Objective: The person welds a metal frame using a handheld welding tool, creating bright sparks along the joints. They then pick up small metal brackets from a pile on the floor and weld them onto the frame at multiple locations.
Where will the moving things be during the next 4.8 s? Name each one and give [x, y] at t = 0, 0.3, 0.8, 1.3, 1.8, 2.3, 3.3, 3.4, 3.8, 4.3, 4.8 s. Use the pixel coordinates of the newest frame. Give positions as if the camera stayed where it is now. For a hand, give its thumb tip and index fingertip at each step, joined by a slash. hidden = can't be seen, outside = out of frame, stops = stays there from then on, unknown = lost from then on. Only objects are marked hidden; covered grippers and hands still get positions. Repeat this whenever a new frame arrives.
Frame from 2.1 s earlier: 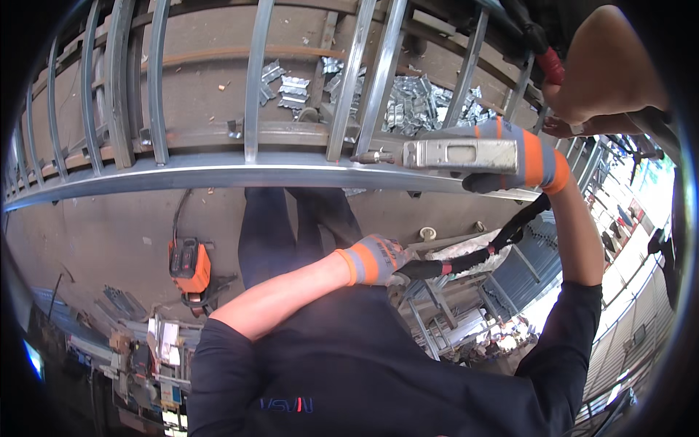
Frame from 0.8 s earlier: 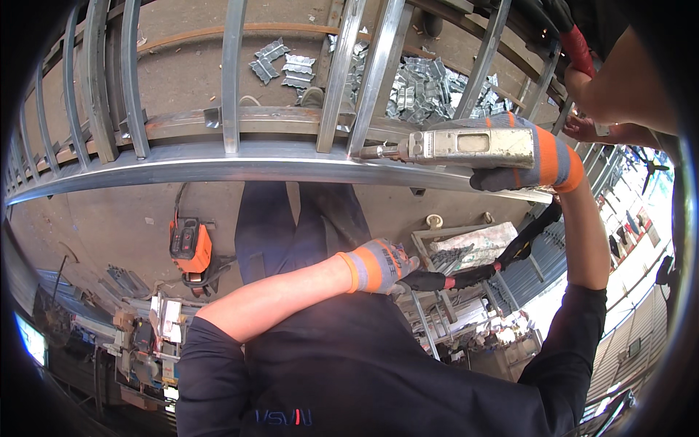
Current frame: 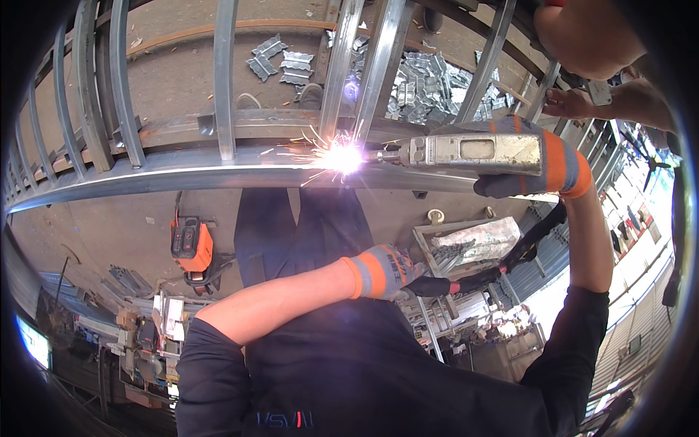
silver handheld welding gun: [466, 152] [469, 153] [472, 155] [490, 157] [335, 145] [322, 145] [342, 148] [347, 148] [367, 143] [156, 146] [77, 160]
black welding cable with red tape: [477, 281] [478, 281] [479, 281] [465, 286] [431, 294] [433, 296] [434, 296] [434, 296] [430, 296] [382, 265] [338, 294]
left hand: [404, 296]/[411, 267] [404, 298]/[412, 267] [407, 298]/[413, 268] [390, 305]/[403, 274] [349, 312]/[359, 281] [350, 314]/[355, 287] [352, 308]/[357, 287] [353, 310]/[357, 287] [351, 312]/[353, 284] [303, 277]/[308, 252] [268, 297]/[272, 277]
right hand: [486, 193]/[468, 152] [486, 193]/[466, 146] [490, 194]/[477, 149] [493, 202]/[463, 135] [363, 191]/[312, 125] [350, 182]/[291, 128] [373, 184]/[325, 134] [377, 185]/[332, 135] [385, 195]/[338, 124] [182, 192]/[142, 137] [90, 203]/[77, 171]

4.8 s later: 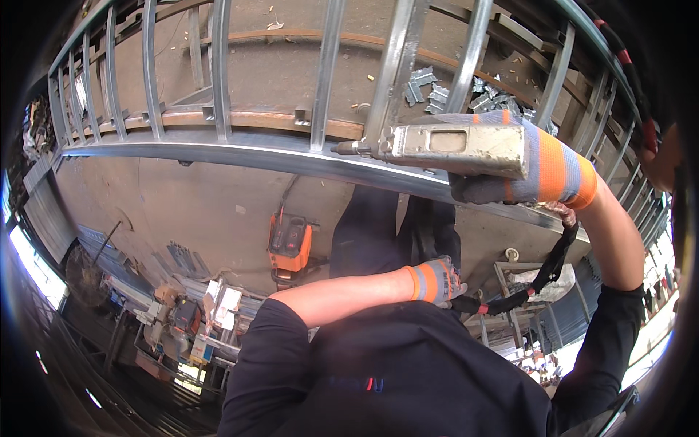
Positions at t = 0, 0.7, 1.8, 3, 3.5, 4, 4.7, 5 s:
silver handheld welding gun: [442, 145] [408, 135] [413, 145] [361, 71] [279, 86] [274, 113] stops
black welding cable with red tape: [510, 302] [506, 303] [510, 303] [501, 222] [399, 145] [348, 116] [352, 140] [350, 140]
left hand: [447, 304]/[452, 287] [441, 305]/[444, 286] [435, 305]/[442, 285] [164, 179]/[171, 171] [103, 141]/[114, 147] [106, 147]/[120, 157] [112, 149]/[122, 153] [106, 146]/[121, 153]
right hand: [470, 201]/[434, 156] [436, 187]/[396, 140] [439, 193]/[413, 150] [381, 159]/[309, 44] [324, 117]/[284, 54] [288, 142]/[263, 105] [294, 152]/[266, 113] [293, 152]/[265, 105]

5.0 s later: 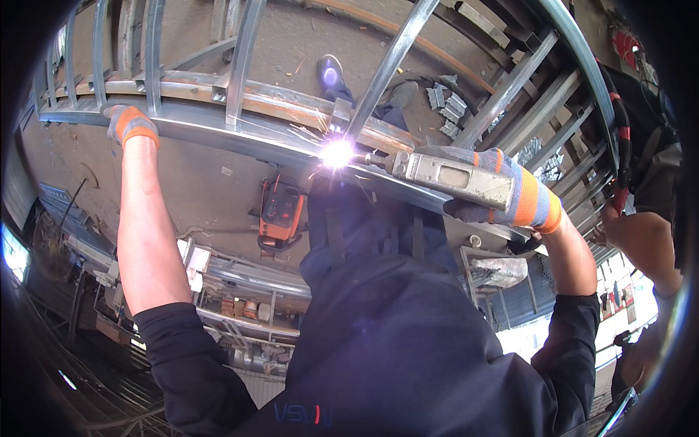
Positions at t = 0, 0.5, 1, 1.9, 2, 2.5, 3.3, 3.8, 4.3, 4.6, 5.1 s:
silver handheld welding gun: [447, 178] [449, 180] [475, 185] [310, 115] [310, 117] [312, 115] [326, 119] [401, 163] [103, 184] [177, 102] [185, 101]
black welding cable with red tape: [522, 247] [523, 246] [525, 252] [443, 233] [443, 234] [445, 237] [454, 239] [330, 301] [148, 357] [221, 235] [222, 211]
left hand: [109, 110]/[125, 117] [109, 108]/[124, 118] [111, 108]/[124, 122] [120, 99]/[133, 118] [121, 100]/[132, 119] [125, 98]/[133, 120] [121, 99]/[132, 119] [121, 107]/[125, 100] [106, 96]/[102, 98] [95, 96]/[89, 109] [104, 102]/[88, 105]
right hand: [458, 216]/[432, 159] [458, 213]/[434, 163] [469, 221]/[445, 157] [327, 168]/[288, 115] [327, 168]/[289, 115] [327, 170]/[288, 115] [340, 173]/[304, 123] [392, 218]/[397, 135] [125, 260]/[104, 153] [185, 154]/[175, 104] [189, 147]/[180, 103]

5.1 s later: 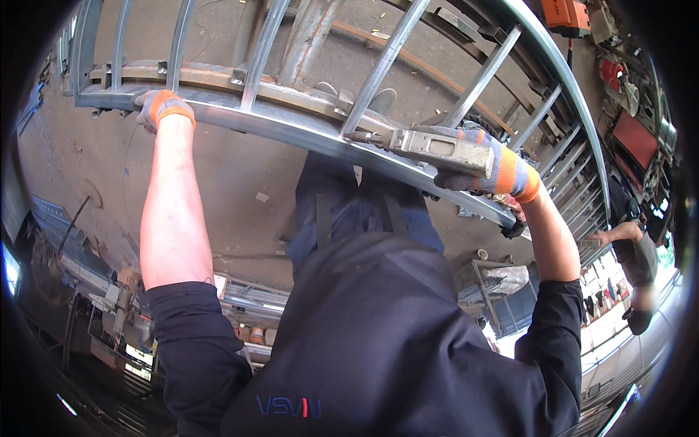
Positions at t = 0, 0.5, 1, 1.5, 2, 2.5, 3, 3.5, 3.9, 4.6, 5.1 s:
silver handheld welding gun: [438, 151] [438, 150] [441, 150] [446, 156] [430, 208] [331, 107] [332, 100] [333, 102] [336, 103] [364, 112] [177, 172]
black welding cable with red tape: [516, 227] [515, 225] [517, 223] [516, 226] [485, 214] [432, 197] [424, 172] [425, 167] [427, 168] [444, 183] [360, 156]
left hand: [174, 105]/[149, 105] [157, 97]/[148, 111] [157, 94]/[149, 114] [153, 97]/[149, 111] [112, 129]/[101, 129] [98, 101]/[96, 110] [97, 106]/[94, 109] [97, 106]/[90, 109] [96, 107]/[89, 109] [103, 111]/[97, 110] [99, 99]/[97, 96]
right hand: [446, 187]/[422, 148] [445, 187]/[421, 147] [449, 187]/[425, 147] [452, 192]/[434, 152] [427, 221]/[413, 161] [344, 148]/[324, 105] [343, 145]/[324, 101] [339, 146]/[321, 104] [341, 145]/[328, 106] [367, 155]/[348, 103] [179, 212]/[174, 104]

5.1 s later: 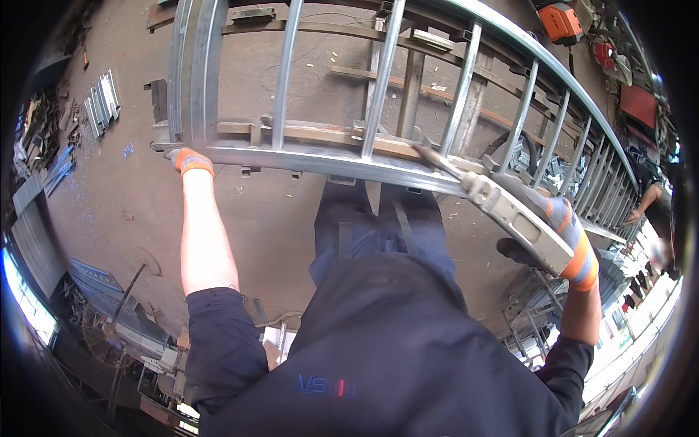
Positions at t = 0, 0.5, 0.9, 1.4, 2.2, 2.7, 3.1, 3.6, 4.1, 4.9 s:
silver handheld welding gun: [516, 221] [447, 147] [446, 146] [445, 149] [450, 151] [454, 153] [485, 168] [339, 115] [355, 127] [360, 138]
black welding cable with red tape: [551, 202] [527, 197] [526, 187] [524, 185] [523, 186] [526, 188] [513, 213] [414, 153] [427, 156] [436, 161]
left hand: [200, 160]/[192, 157] [192, 165]/[184, 166] [186, 169]/[174, 166] [189, 168]/[179, 167] [186, 169]/[178, 164] [184, 164]/[174, 152] [180, 144]/[177, 141] [208, 215]/[218, 206] [299, 268]/[297, 253] [301, 272]/[301, 257]
right hand: [503, 246]/[497, 180] [464, 177]/[436, 150] [467, 174]/[443, 148] [466, 177]/[443, 149] [468, 179]/[446, 151] [472, 182]/[451, 155] [481, 187]/[465, 152] [358, 156]/[326, 118] [378, 157]/[354, 126] [385, 158]/[369, 130]

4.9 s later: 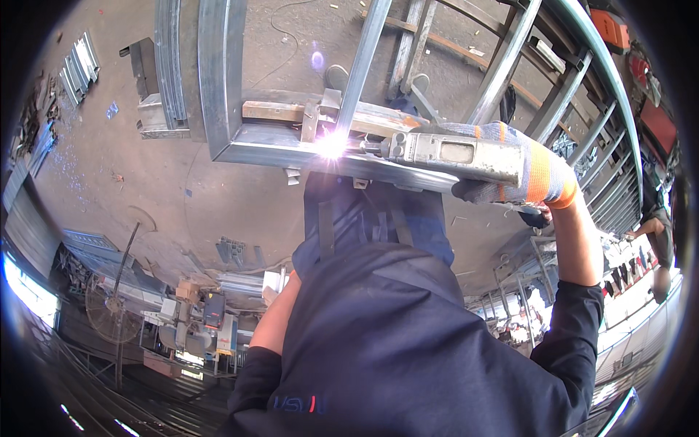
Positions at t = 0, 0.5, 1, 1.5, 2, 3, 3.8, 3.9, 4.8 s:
silver handheld welding gun: [451, 154] [456, 156] [459, 160] [534, 242] [510, 302] [538, 301] [540, 230] [537, 228] [538, 222]
black welding cable with red tape: [534, 217] [535, 218] [537, 220] [542, 272] [541, 299] [557, 267] [541, 231] [540, 226] [547, 212]
small metal brackets: hidden hidden hidden hidden hidden hidden [549, 192] [549, 192] [534, 173]
left hand: [330, 251]/[327, 233] [330, 256]/[329, 239] [330, 258]/[330, 241] [306, 204]/[301, 200] [323, 161]/[327, 152] [503, 176]/[498, 166] [536, 193]/[540, 182] [536, 190]/[541, 183] [529, 164]/[527, 163]
right hand: [481, 192]/[460, 143] [477, 196]/[460, 148] [490, 189]/[468, 147] [515, 244]/[533, 193] [503, 303]/[529, 285] [534, 308]/[544, 294] [540, 227]/[541, 227] [538, 226]/[538, 225] [539, 220]/[539, 219]

